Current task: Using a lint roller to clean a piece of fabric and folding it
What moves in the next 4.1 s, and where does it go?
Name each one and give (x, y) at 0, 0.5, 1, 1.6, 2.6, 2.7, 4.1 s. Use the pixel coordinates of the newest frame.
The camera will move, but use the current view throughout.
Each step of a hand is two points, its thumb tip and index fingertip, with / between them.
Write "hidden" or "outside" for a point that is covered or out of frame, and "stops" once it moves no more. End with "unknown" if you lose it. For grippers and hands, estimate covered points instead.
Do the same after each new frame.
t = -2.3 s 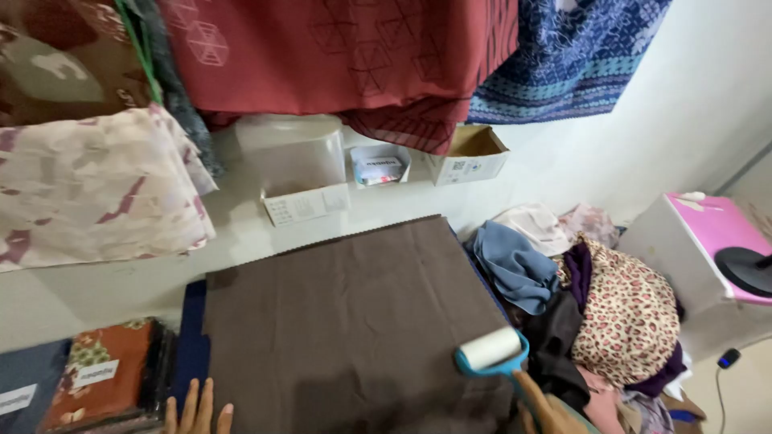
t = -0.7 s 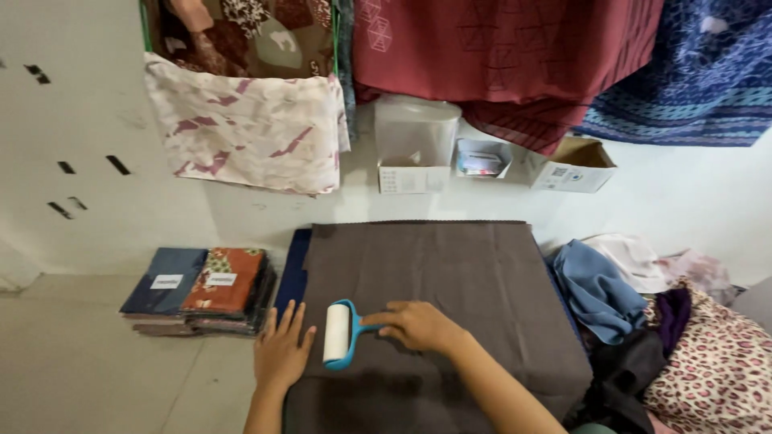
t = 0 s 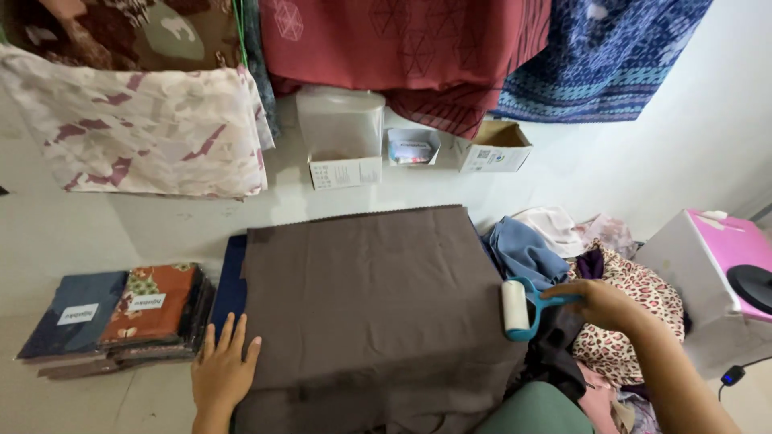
blue lint roller: (527, 307) (509, 138) (508, 146) stops
left hand: (261, 337)/(243, 316) (268, 336)/(258, 317) (214, 347)/(212, 326) (244, 398)/(234, 404) (244, 389)/(243, 401) (243, 389)/(242, 402) (245, 394)/(240, 393)
right hand: (574, 307)/(539, 298) (531, 164)/(530, 145) (558, 250)/(552, 264) (513, 355)/(518, 347) (506, 350)/(512, 349) (512, 348)/(517, 352) (512, 351)/(508, 351)

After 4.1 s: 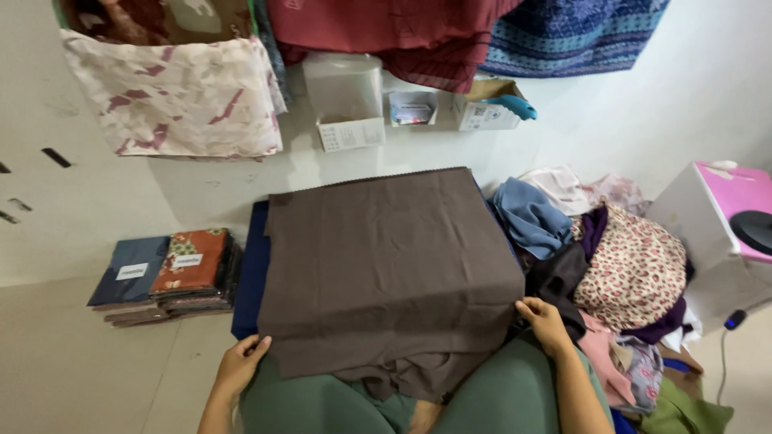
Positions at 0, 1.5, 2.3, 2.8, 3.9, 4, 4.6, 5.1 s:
brown fabric: (386, 277) (380, 248) (375, 250) (375, 247) (378, 253) stops
left hand: (269, 336)/(265, 338) (257, 191)/(257, 195) (267, 201)/(263, 201) (242, 272)/(238, 283) (257, 294)/(243, 298) (260, 294)/(245, 299) (241, 295)/(229, 297) (247, 294)/(237, 297)
right hand: (516, 303)/(513, 304) (496, 173)/(493, 175) (475, 179)/(476, 180) (509, 256)/(511, 251) (492, 291)/(522, 271) (487, 292)/(522, 267) (514, 272)/(519, 267) (521, 302)/(521, 302)

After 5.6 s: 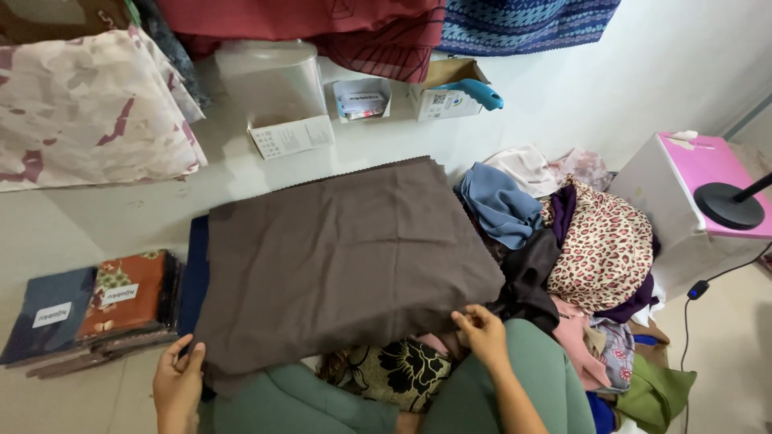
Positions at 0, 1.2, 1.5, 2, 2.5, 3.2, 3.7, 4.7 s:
left hand: (198, 343)/(189, 340) (228, 329)/(215, 326) (225, 328)/(212, 325) (227, 316)/(211, 311) (237, 316)/(221, 311) (238, 314)/(221, 311) (225, 371)/(222, 377) (147, 323)/(148, 328)
right hand: (454, 314)/(461, 314) (489, 281)/(499, 262) (474, 267)/(488, 241) (484, 229)/(481, 205) (506, 286)/(505, 284) (494, 293)/(500, 293) (501, 293)/(506, 278) (530, 258)/(531, 240)

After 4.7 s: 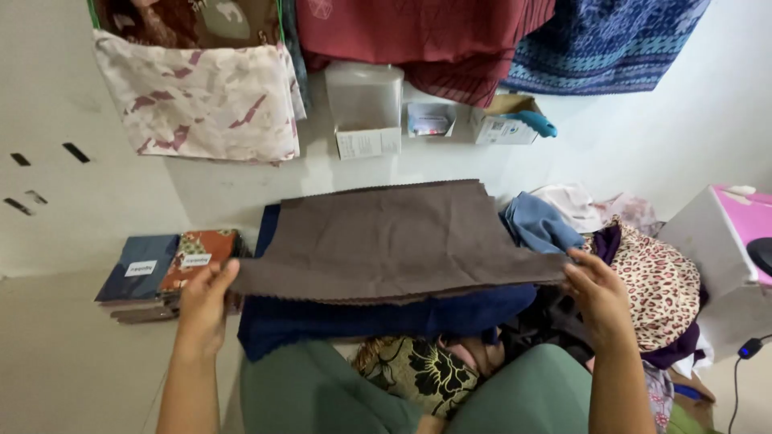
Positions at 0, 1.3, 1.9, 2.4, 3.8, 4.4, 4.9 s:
brown fabric: (392, 247) (402, 277) (393, 319) (391, 315) (397, 277) (397, 286) (398, 288)
left hand: (237, 264)/(235, 270) (248, 345)/(245, 356) outside (262, 370)/(241, 368) (271, 256)/(265, 266) (275, 255)/(267, 262) (283, 249)/(276, 253)
right hand: (566, 268)/(568, 253) (594, 322)/(596, 302) (595, 419)/(579, 407) (553, 325)/(551, 325) (508, 198)/(504, 188) (502, 257)/(510, 259) (518, 248)/(519, 248)

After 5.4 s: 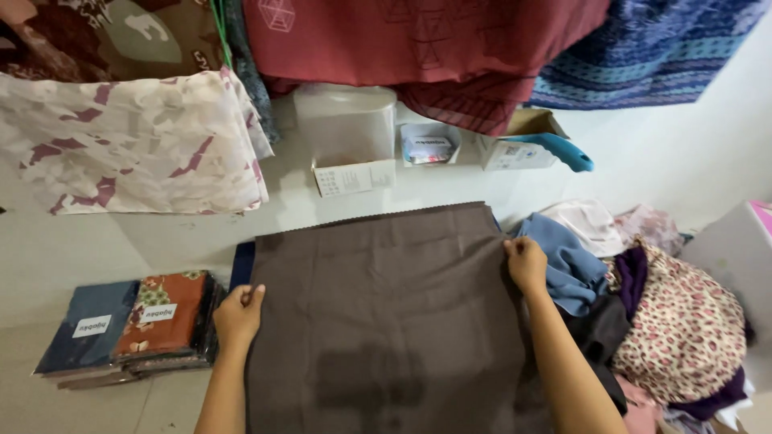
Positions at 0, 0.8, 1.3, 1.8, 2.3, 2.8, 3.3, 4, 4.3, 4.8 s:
blue lint roller: (549, 145) (549, 145) (525, 141) (341, 348) (422, 322) (481, 299) (479, 309) (476, 241) (420, 335) (360, 253)
left hand: (261, 287)/(251, 291) (248, 289)/(232, 281) (275, 341)/(271, 321) (261, 336)/(260, 319) (263, 338)/(256, 319) (267, 337)/(260, 318) (264, 337)/(256, 319) (264, 337)/(258, 319) (289, 298)/(283, 274) (279, 299)/(269, 278)
right hand: (506, 241)/(511, 245) (537, 221)/(533, 226) (540, 158)/(539, 128) (380, 357)/(361, 337) (463, 330)/(446, 311) (500, 323)/(502, 302) (491, 343)/(494, 321) (485, 258)/(491, 248) (437, 366)/(439, 336) (370, 279)/(371, 261)

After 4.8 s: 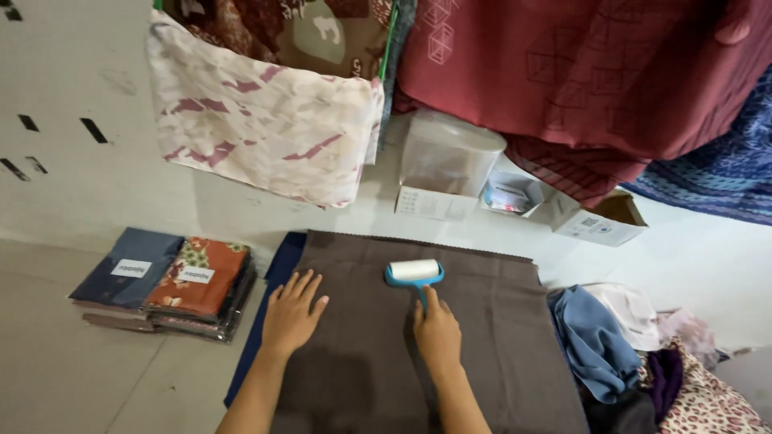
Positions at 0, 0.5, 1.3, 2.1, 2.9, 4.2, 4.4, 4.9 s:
blue lint roller: (416, 278) (465, 403) (512, 415) (545, 383) (550, 274) (610, 227) stops
brown fabric: (416, 362) (416, 362) (416, 362) (416, 362) (416, 362) (399, 393) (395, 393) (392, 392)
left hand: (326, 299)/(319, 276) (328, 297)/(321, 274) (325, 302)/(320, 278) (319, 302)/(313, 277) (318, 293)/(308, 276) (222, 411)/(223, 421) (233, 412)/(229, 417) (246, 416)/(248, 409)
right hand: (418, 306)/(423, 288) (494, 431)/(486, 418) outside/(539, 424) (556, 428)/(567, 401) (575, 303)/(579, 286) outside outside outside

